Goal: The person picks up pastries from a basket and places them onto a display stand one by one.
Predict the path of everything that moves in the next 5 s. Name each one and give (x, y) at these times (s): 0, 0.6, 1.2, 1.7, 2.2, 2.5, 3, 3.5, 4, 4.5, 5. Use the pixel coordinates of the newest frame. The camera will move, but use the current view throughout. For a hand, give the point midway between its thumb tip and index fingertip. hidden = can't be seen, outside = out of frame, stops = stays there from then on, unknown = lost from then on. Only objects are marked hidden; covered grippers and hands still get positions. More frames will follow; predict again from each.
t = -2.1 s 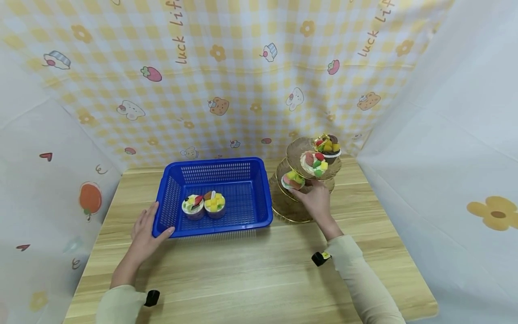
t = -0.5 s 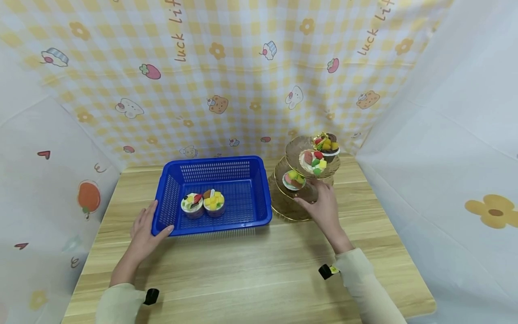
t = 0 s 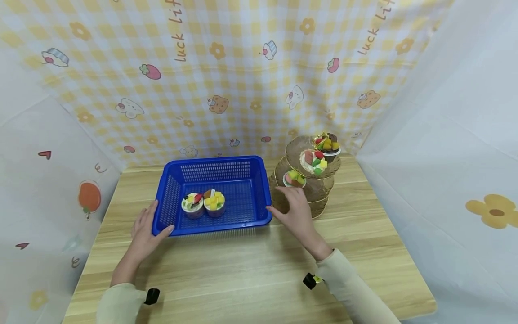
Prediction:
white cream cupcake with red strawberry and mixed fruit: (193, 204) (193, 204) (193, 204) (193, 204) (193, 204) (193, 205) (192, 205) (190, 202) (186, 179) (200, 180) (242, 189)
right hand: (268, 199) (225, 190) (195, 194) (189, 201) (188, 203) (189, 204) (189, 205) (187, 200) (182, 178) (197, 178) (241, 189)

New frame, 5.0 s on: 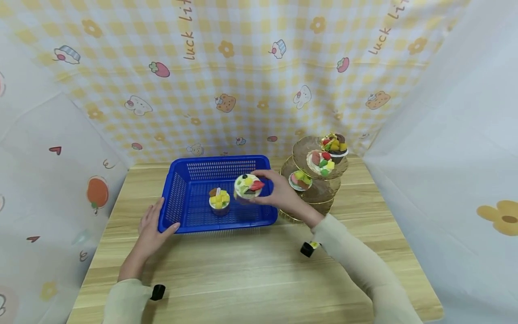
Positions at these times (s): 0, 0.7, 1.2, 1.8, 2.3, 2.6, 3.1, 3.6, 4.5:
white cream cupcake with red strawberry and mixed fruit: (248, 188) (314, 203) (329, 193) (328, 183) stops
right hand: (247, 188) (315, 203) (332, 193) (329, 183) (328, 181) (327, 181) (327, 182) (330, 182) (326, 201)

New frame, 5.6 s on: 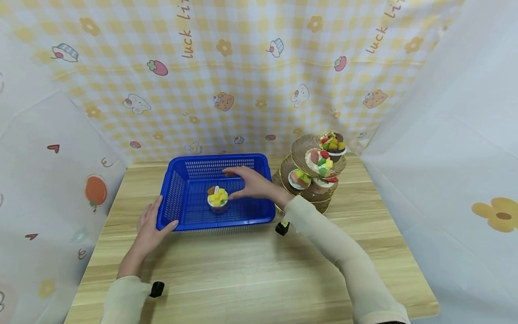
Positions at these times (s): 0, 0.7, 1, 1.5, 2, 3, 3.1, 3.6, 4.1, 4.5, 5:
cupcake with yellow mango topping: (218, 199) (218, 199) (218, 199) (218, 199) (218, 198) (213, 182) (217, 182) (257, 196) (287, 218) (291, 217) (291, 212)
right hand: (221, 186) (213, 191) (215, 195) (213, 200) (214, 199) (210, 181) (214, 181) (258, 197) (287, 220) (292, 218) (292, 211)

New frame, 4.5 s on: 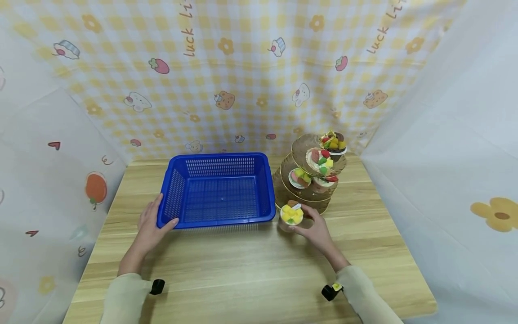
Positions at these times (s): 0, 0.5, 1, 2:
cupcake with yellow mango topping: (291, 216) (291, 211) (293, 203) (295, 198)
right hand: (292, 217) (292, 210) (293, 204) (294, 197)

